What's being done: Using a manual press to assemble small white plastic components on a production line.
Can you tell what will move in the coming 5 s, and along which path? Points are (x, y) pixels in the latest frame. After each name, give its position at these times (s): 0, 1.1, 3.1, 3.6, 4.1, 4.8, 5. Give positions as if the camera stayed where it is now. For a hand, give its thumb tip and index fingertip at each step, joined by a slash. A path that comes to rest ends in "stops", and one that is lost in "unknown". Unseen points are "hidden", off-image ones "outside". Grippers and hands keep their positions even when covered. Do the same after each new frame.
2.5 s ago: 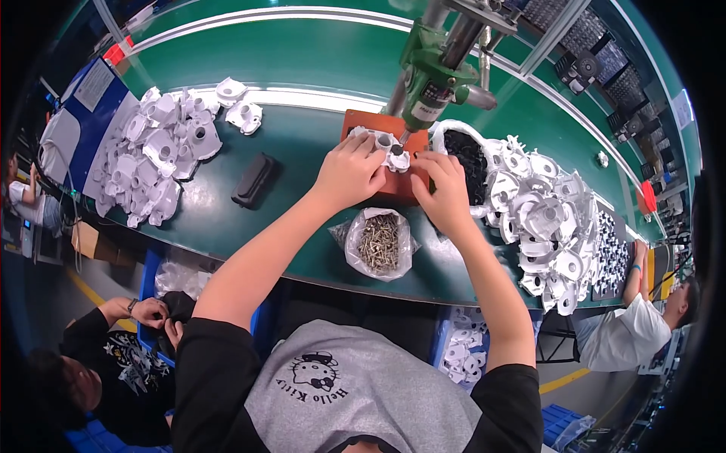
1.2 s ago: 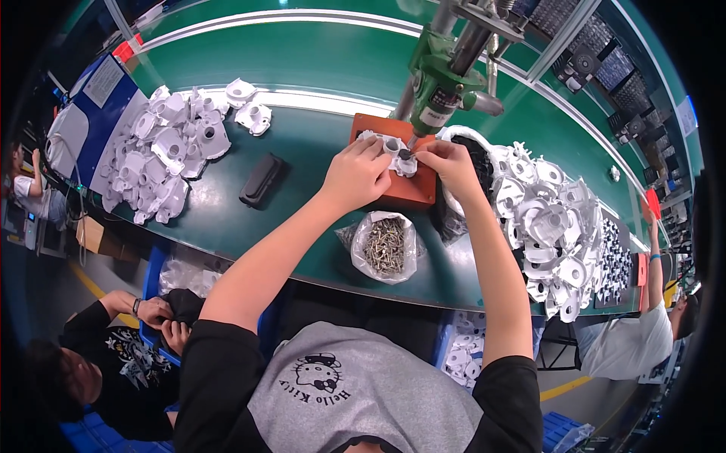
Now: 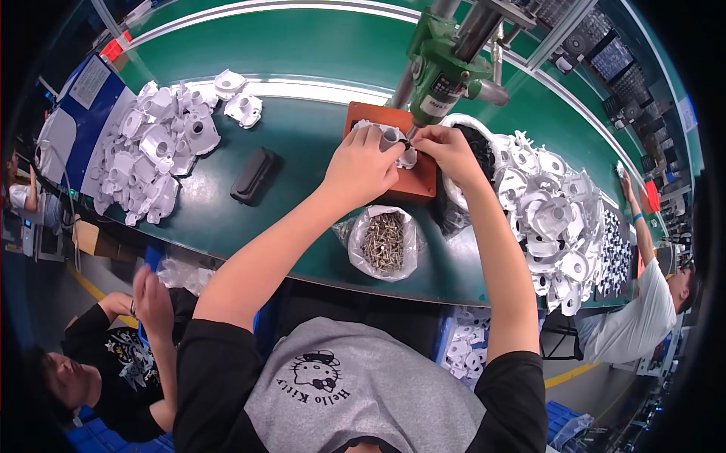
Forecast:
white plastic housing assembly: (391, 144) (387, 145) (395, 145) (395, 145) (395, 145) (365, 107) (294, 105)
green manual press with orange base: (429, 109) (429, 109) hidden (399, 104) (416, 101) (436, 106) (433, 105)
left hand: (389, 163)/(397, 145) (388, 171)/(379, 152) (318, 121)/(319, 122) (350, 134)/(354, 142) (361, 140)/(354, 128) (362, 118)/(346, 105) (302, 102)/(281, 101)
right hand: (414, 142)/(412, 142) (463, 99)/(457, 98) unknown

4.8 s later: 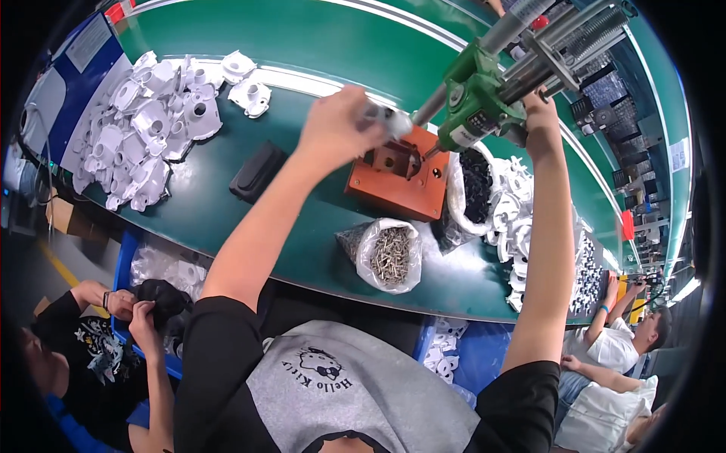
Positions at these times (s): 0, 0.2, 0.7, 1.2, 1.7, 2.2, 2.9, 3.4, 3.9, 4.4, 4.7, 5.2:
white plastic housing assembly: (386, 118) (307, 103) (331, 95) (381, 72) stops
green manual press with orange base: (459, 130) (454, 127) (455, 127) (464, 136) (533, 158) (547, 161) (515, 151) (470, 139) (519, 140) (536, 141) (529, 138) (485, 137)
left hand: (378, 128)/(362, 112) (313, 100)/(291, 95) (337, 84)/(318, 88) (371, 147)/(363, 169) (432, 178)/(404, 167) (371, 130)/(370, 125) (346, 108)/(336, 114) (379, 154)/(363, 158) (367, 204)/(379, 178) (354, 180)/(346, 143) (351, 158)/(342, 123) (386, 160)/(362, 156)
right hand: (514, 82)/(511, 81) (508, 78)/(509, 80) (510, 80)/(512, 82) (519, 89)/(518, 86) (563, 134)/(547, 127) (568, 125)/(556, 115) (563, 112)/(550, 105) (516, 85)/(518, 78) (550, 95)/(541, 90) (556, 103)/(550, 96) (553, 104)/(548, 97) (533, 90)/(531, 84)

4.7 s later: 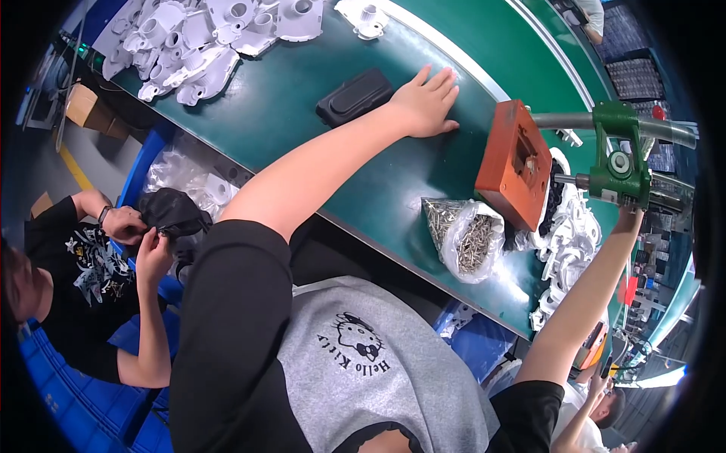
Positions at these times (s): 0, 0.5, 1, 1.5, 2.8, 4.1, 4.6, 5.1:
green manual press with orange base: (601, 182) (583, 169) (567, 161) (549, 140) (538, 131) (558, 161) (568, 163) (586, 159)
left hand: (454, 124)/(456, 85) (509, 149)/(474, 129) (487, 149)/(465, 160) (473, 128)/(455, 143) (411, 120)/(417, 82) (487, 110)/(471, 102) (488, 108)/(475, 100) (490, 101)/(479, 97)
right hand: (634, 167)/(631, 157) (631, 150)/(630, 143) (627, 132)/(626, 131) (617, 124)/(620, 126) (615, 174)/(613, 164) (625, 157)/(623, 146) (629, 161)/(627, 149) (632, 149)/(627, 142)

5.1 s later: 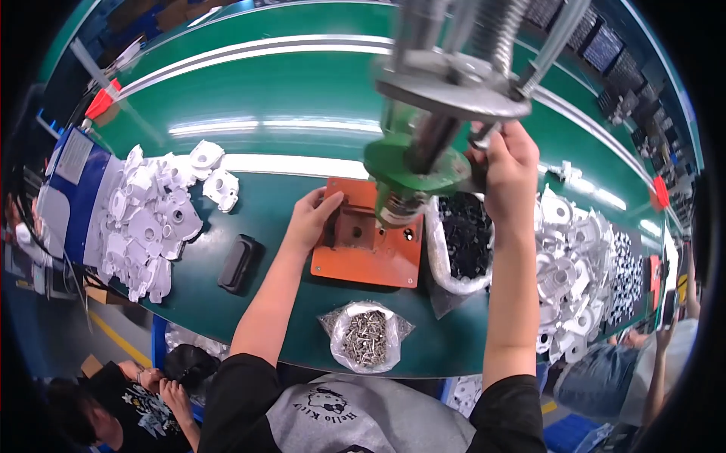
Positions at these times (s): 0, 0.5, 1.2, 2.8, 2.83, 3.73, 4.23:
white plastic housing: (221, 189) (221, 189) (221, 189) (361, 355) (366, 368) (374, 317) (371, 214)
white plastic cover plate: hidden hidden hidden (383, 377) (380, 373) (379, 332) hidden
left hand: (336, 193)/(338, 189) (320, 208)/(317, 198) (291, 278)/(297, 270) (332, 335)/(347, 324) (349, 340)/(364, 330) (357, 338)/(344, 315) (351, 231)/(350, 225)
right hand: (475, 116)/(468, 113) (489, 162)/(477, 157) (464, 233)/(464, 226) (390, 395)/(408, 345) (373, 403)/(383, 359) (389, 374)/(394, 345) (448, 257)/(452, 238)

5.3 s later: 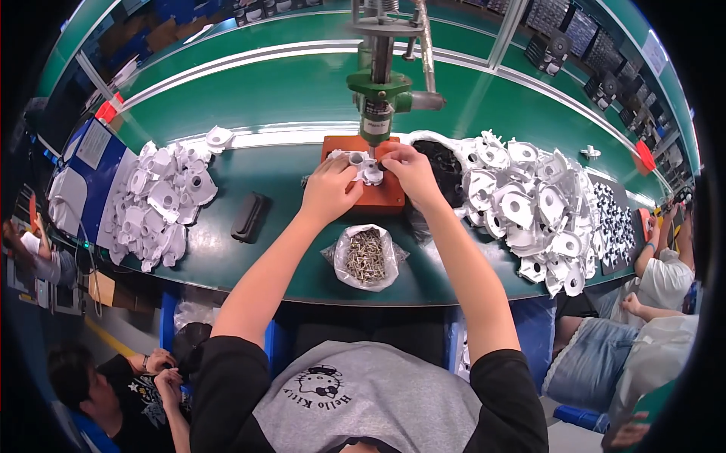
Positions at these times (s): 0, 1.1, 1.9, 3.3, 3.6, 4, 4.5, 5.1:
white plastic housing: (361, 166) (372, 161) (372, 161) (377, 165) (377, 166) (377, 165) (376, 168) (376, 171)
right hand: (383, 161)/(381, 160) (374, 240)/(371, 234) (373, 264)/(375, 260) (394, 167)/(396, 169) (389, 161)/(388, 162) (383, 161)/(389, 159) (385, 153)/(389, 152) outside

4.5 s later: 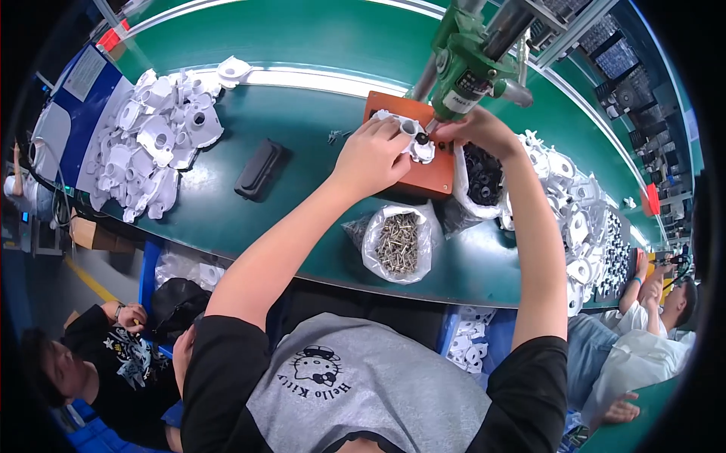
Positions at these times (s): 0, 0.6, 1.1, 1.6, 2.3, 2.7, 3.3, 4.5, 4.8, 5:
white plastic housing: (410, 136) (412, 135) (426, 137) (424, 138) (350, 67) (427, 42) stops
white plastic housing: (234, 71) (234, 71) (234, 71) (234, 71) (234, 71) (234, 71) (242, 72) (433, 187) (420, 184) (413, 183)
white plastic cover plate: hidden hidden hidden hidden hidden hidden (542, 199) (487, 185) stops
left hand: (402, 152)/(402, 140) (403, 152)/(404, 141) (410, 151)/(408, 140) (408, 154)/(407, 121) (348, 84)/(337, 55) (309, 51)/(279, 34) (246, 76)/(237, 67) (376, 167)/(383, 160) (375, 184)/(364, 164) (364, 185)/(347, 179)
right hand: (439, 128)/(442, 128) outside (471, 296)/(498, 285) (569, 27)/(542, 10) (543, 238)/(552, 215) (521, 234)/(530, 208) (524, 214)/(533, 193) (497, 192)/(494, 182) (484, 194)/(497, 175) (494, 193)/(506, 181)

